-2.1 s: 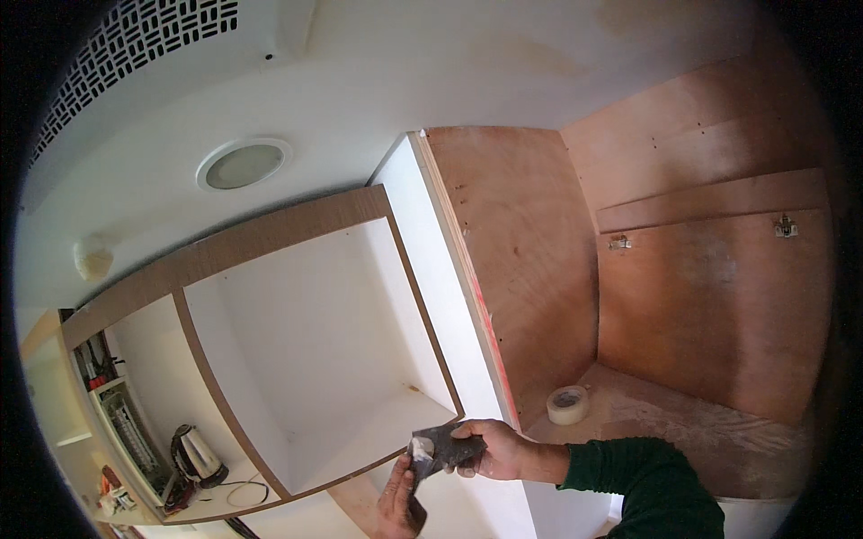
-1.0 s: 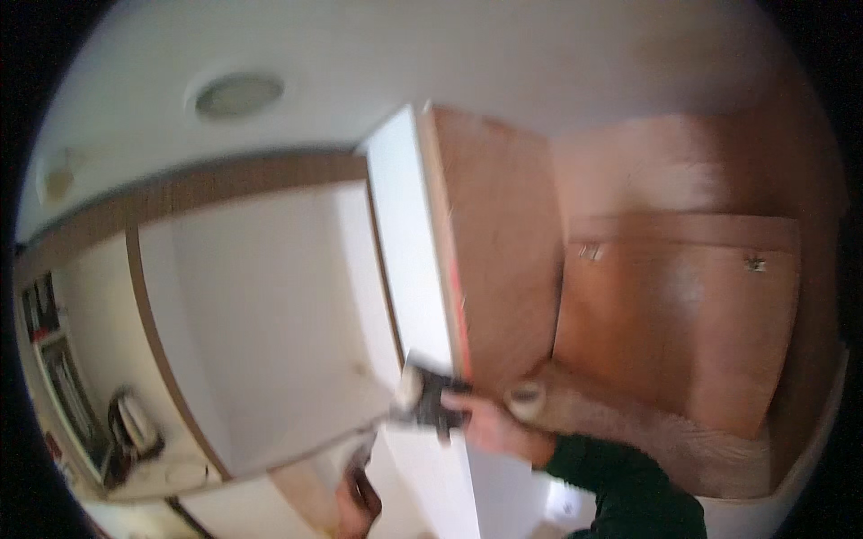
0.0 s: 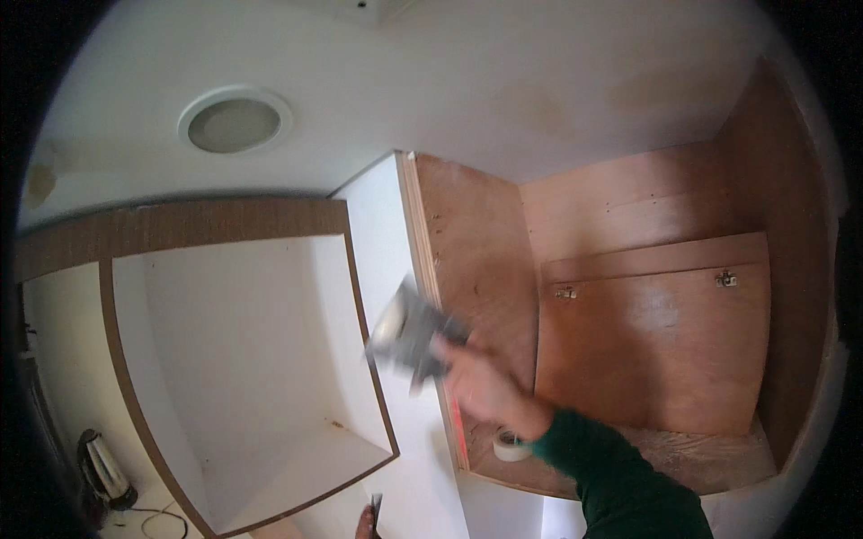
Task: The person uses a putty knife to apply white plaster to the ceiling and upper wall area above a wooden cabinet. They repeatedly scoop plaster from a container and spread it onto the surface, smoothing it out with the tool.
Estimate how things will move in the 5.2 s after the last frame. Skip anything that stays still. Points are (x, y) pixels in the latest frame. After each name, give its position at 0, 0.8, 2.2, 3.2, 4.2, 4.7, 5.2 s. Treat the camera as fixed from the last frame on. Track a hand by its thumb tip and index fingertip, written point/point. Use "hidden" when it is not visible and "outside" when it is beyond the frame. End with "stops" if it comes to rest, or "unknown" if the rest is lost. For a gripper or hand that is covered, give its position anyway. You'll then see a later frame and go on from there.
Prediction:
metal putty scraper blade: (415, 336) outside (436, 37) (391, 423) (629, 29) (546, 11) (530, 31)
metal scraper blade with plaster: (376, 513) hidden hidden (331, 451) hidden hidden hidden
left hand: (381, 528)/(370, 508) outside outside (309, 478)/(315, 461) outside outside outside
right hand: (441, 335)/(420, 328) outside (412, 65)/(431, 19) (429, 433)/(385, 418) (612, 49)/(632, 23) (541, 33)/outside (537, 41)/(559, 2)

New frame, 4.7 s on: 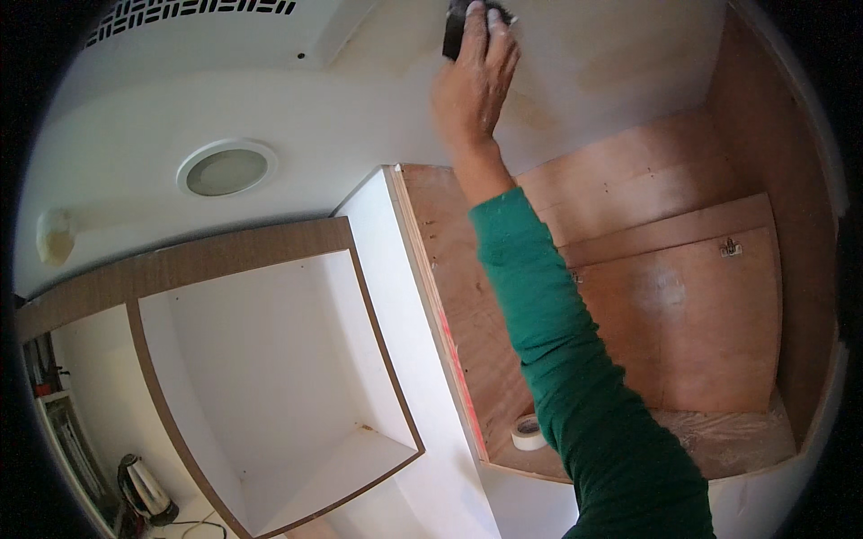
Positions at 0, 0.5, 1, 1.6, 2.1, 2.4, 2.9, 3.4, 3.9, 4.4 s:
metal putty scraper blade: (469, 23) (461, 45) (383, 133) (458, 41) (379, 130) (487, 37) (472, 50) (426, 54) (399, 109) (494, 23)
right hand: (470, 46)/(485, 4) (471, 54)/(481, 9) (397, 154)/(397, 117) (467, 54)/(481, 7) (396, 151)/(392, 112) (484, 66)/(498, 17) (472, 83)/(483, 36) (432, 75)/(439, 32) (410, 135)/(411, 95) (504, 37)/outside

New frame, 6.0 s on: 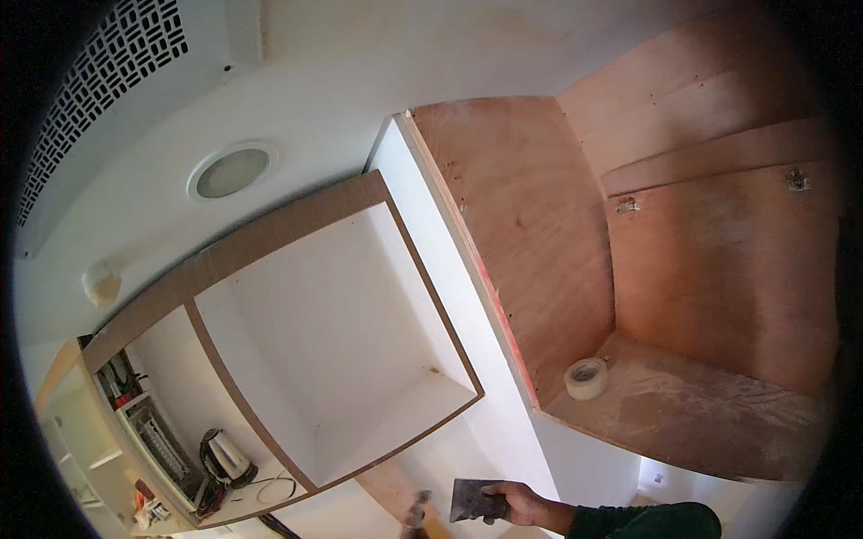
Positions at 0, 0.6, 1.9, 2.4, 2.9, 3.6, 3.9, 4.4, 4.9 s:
metal putty scraper blade: (476, 500) hidden (498, 485) (519, 497) (519, 473) (593, 442) (638, 412) (657, 395) (656, 396)
metal scraper blade with plaster: (421, 509) (428, 507) hidden (469, 498) (484, 493) (505, 469) (536, 464) (579, 441) (583, 445)
left hand: (408, 524)/(406, 509) (423, 535)/(423, 520) (443, 530)/(450, 518) (447, 531)/(453, 511) (477, 522)/(481, 508) (501, 495)/(502, 483) (533, 496)/(538, 479) (565, 470)/(582, 462) (563, 466)/(577, 459)
right hand: (479, 496)/(465, 491) (463, 522)/(446, 501) (500, 502)/(487, 483) (524, 499)/(514, 502) (527, 484)/(514, 475) (591, 451)/(585, 427) (641, 427)/(640, 400) (650, 415)/(661, 386) (653, 412)/(665, 386)

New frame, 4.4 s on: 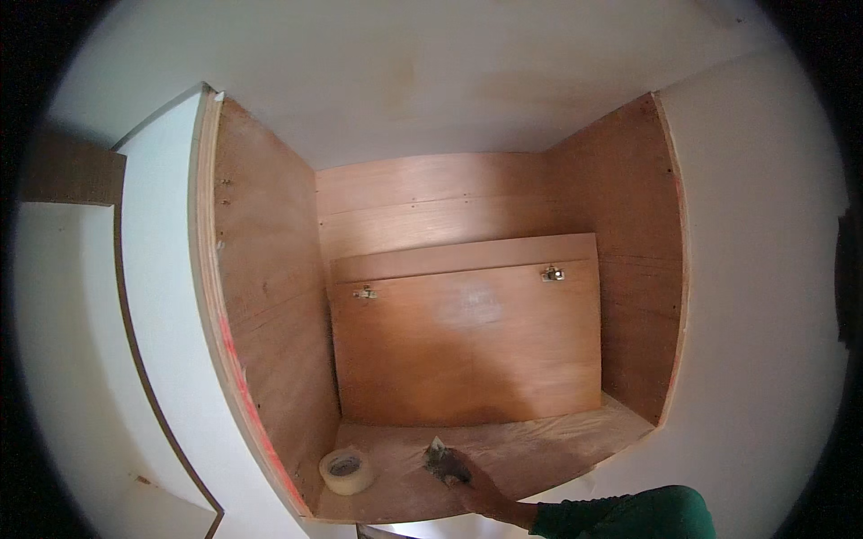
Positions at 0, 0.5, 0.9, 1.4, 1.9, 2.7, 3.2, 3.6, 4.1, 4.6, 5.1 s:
metal putty scraper blade: (445, 461) (444, 462) (440, 463) (396, 498) (341, 528) (465, 89) (481, 12) (466, 88) (457, 81) outside (463, 91)
metal scraper blade with plaster: (378, 532) (383, 534) outside (289, 520) outside hidden hidden hidden hidden hidden hidden
left hand: outside outside outside (306, 535)/(284, 517) outside unknown
right hand: (448, 479)/(444, 452) (450, 475)/(447, 452) (446, 475)/(439, 458) (415, 488)/(388, 482) (356, 510)/(323, 513) (455, 89)/(455, 89) (468, 17)/(492, 26) (461, 84)/(473, 84) (449, 79)/(460, 81) outside (453, 87)/(449, 88)

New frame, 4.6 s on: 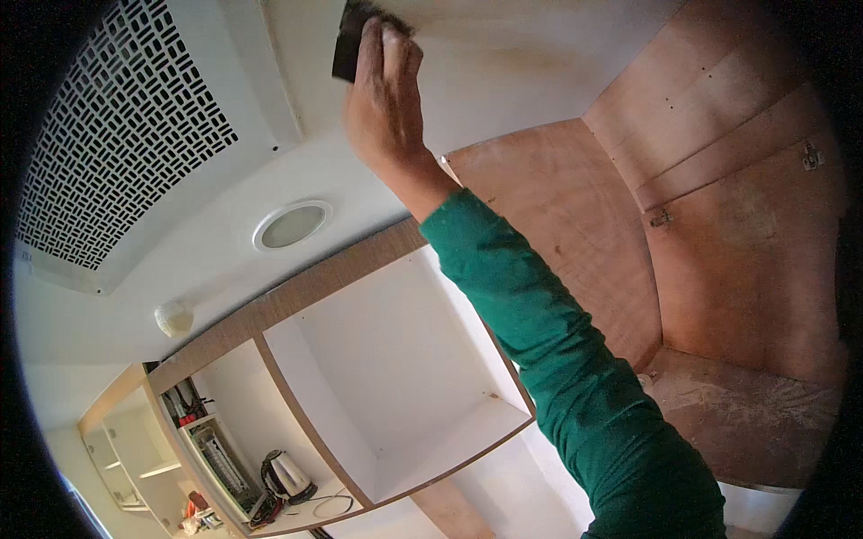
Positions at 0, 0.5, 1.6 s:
metal putty scraper blade: (360, 38) (556, 14) (390, 482)
left hand: outside outside (361, 511)/(371, 498)
right hand: (370, 69)/(381, 24) (542, 24)/(546, 22) (410, 485)/(379, 475)

